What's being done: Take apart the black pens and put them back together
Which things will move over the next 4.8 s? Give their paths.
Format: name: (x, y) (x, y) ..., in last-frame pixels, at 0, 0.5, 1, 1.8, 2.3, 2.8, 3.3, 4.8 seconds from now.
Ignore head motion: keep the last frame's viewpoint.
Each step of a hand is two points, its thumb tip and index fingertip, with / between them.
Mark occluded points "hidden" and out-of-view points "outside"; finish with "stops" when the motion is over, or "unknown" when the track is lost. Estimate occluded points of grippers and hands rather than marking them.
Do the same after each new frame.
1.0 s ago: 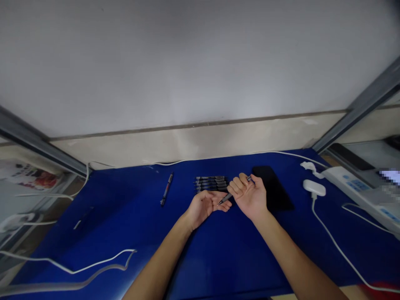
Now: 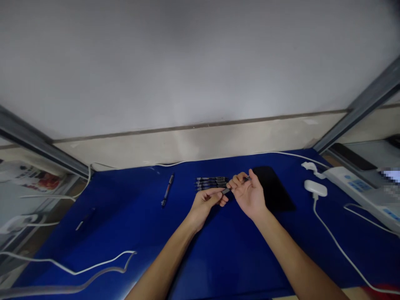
black pen: (234, 187) (204, 181) (180, 175) (173, 182) (173, 186) (172, 190) stops
left hand: (222, 193)/(227, 190) (201, 179)/(206, 177) (184, 176)/(181, 177) (174, 183)/(171, 187) (181, 178)/(179, 180) (217, 198)/(217, 194) (212, 192)/(213, 187) (211, 189)/(213, 188)
right hand: (249, 169)/(244, 181) (214, 191)/(213, 206) (215, 190)/(214, 203) (220, 188)/(219, 198) (218, 195)/(216, 193) (221, 194)/(219, 195) (221, 191)/(215, 187) (221, 191)/(218, 179)

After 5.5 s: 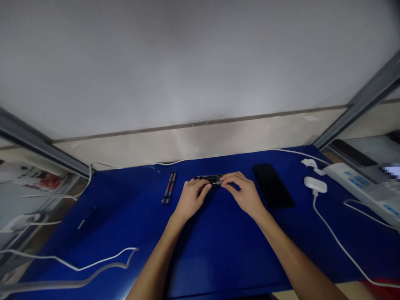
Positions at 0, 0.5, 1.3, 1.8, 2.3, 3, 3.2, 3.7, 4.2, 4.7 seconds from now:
black pen: (215, 182) (244, 174) (219, 185) (216, 185) stops
left hand: (210, 185)/(213, 184) (200, 179)/(201, 186) (213, 186)/(209, 190) (204, 180)/(201, 190) stops
right hand: (224, 183)/(222, 185) (239, 172)/(237, 172) (224, 180)/(224, 191) (226, 179)/(226, 185) (226, 182)/(226, 184) (225, 181)/(226, 187) (226, 180)/(226, 187) (227, 179)/(227, 187) (226, 181)/(225, 183) (227, 179)/(226, 184)

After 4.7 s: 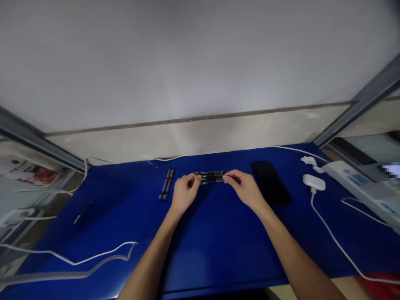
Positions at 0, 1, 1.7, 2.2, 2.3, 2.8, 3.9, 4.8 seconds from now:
black pen: (214, 180) (214, 180) (214, 180) (214, 180) (214, 182) (215, 180) (221, 176) (221, 177)
left hand: (200, 176)/(198, 187) (200, 176)/(198, 187) (200, 176)/(198, 187) (206, 179)/(202, 190) (209, 181)/(206, 191) (206, 178)/(204, 186) stops
right hand: (225, 176)/(224, 181) (226, 176)/(224, 175) (225, 176)/(224, 176) (223, 177)/(222, 180) (219, 181)/(219, 185) (231, 175)/(235, 170) (230, 175)/(228, 173) (228, 175)/(227, 173)

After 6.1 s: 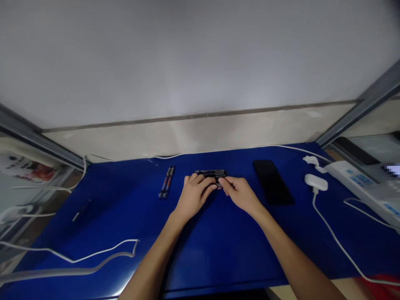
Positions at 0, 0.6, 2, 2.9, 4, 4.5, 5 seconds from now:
black pen: (216, 182) (215, 183) (217, 183) (225, 174) (235, 183) stops
left hand: (215, 185)/(216, 182) (215, 186)/(216, 180) (217, 187)/(215, 186) (212, 180)/(214, 178) (212, 178)/(230, 194) stops
right hand: (219, 180)/(219, 188) (221, 180)/(222, 186) (222, 178)/(229, 194) (236, 168)/(233, 168) (249, 164)/(251, 178) stops

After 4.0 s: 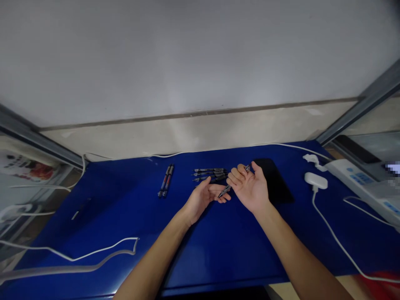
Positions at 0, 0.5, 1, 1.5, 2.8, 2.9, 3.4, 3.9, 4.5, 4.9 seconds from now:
black pen: (234, 182) (235, 181) (236, 182) (235, 182) (238, 179) (238, 180) (238, 179) (237, 180) (238, 180) (231, 174)
left hand: (211, 177)/(229, 193) (211, 176)/(229, 191) (211, 177)/(229, 192) (211, 177)/(228, 190) (206, 174)/(228, 189) (206, 174)/(227, 189) (206, 174)/(227, 189) (207, 174)/(228, 189) (210, 176)/(228, 189) (218, 182)/(221, 183)
right hand: (249, 163)/(250, 177) (250, 163)/(251, 177) (250, 162)/(252, 177) (249, 162)/(251, 177) (254, 162)/(255, 175) (254, 162)/(255, 175) (254, 163)/(255, 175) (254, 161)/(254, 175) (256, 160)/(254, 176) (256, 158)/(241, 168)

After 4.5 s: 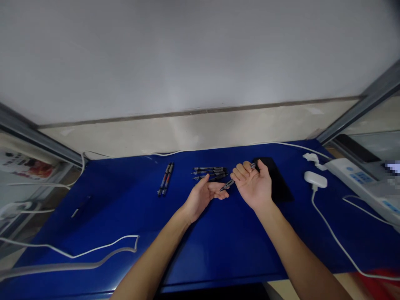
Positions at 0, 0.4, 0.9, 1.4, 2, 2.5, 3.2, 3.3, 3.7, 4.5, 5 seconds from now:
black pen: (238, 178) (231, 173) (198, 172) (174, 169) (173, 170) (172, 173) (171, 180) stops
black pen: (211, 178) (211, 178) (211, 178) (209, 182) (211, 186) (210, 187) (212, 178) stops
left hand: (210, 174)/(228, 188) (218, 181)/(221, 181) (196, 167)/(199, 165) (177, 168)/(176, 168) (173, 170)/(173, 168) (188, 169)/(186, 162) (210, 183)/(212, 177) (211, 183)/(212, 179) (210, 181)/(211, 181) (209, 179)/(212, 178) (211, 180)/(215, 176)
right hand: (257, 159)/(254, 174) (257, 157)/(241, 166) (210, 188)/(211, 200) (212, 185)/(214, 196) (216, 185)/(211, 183) (217, 185)/(214, 185) (217, 183)/(212, 181) (216, 184)/(212, 184) (216, 181)/(215, 185) (220, 178)/(216, 171) (217, 181)/(215, 172)

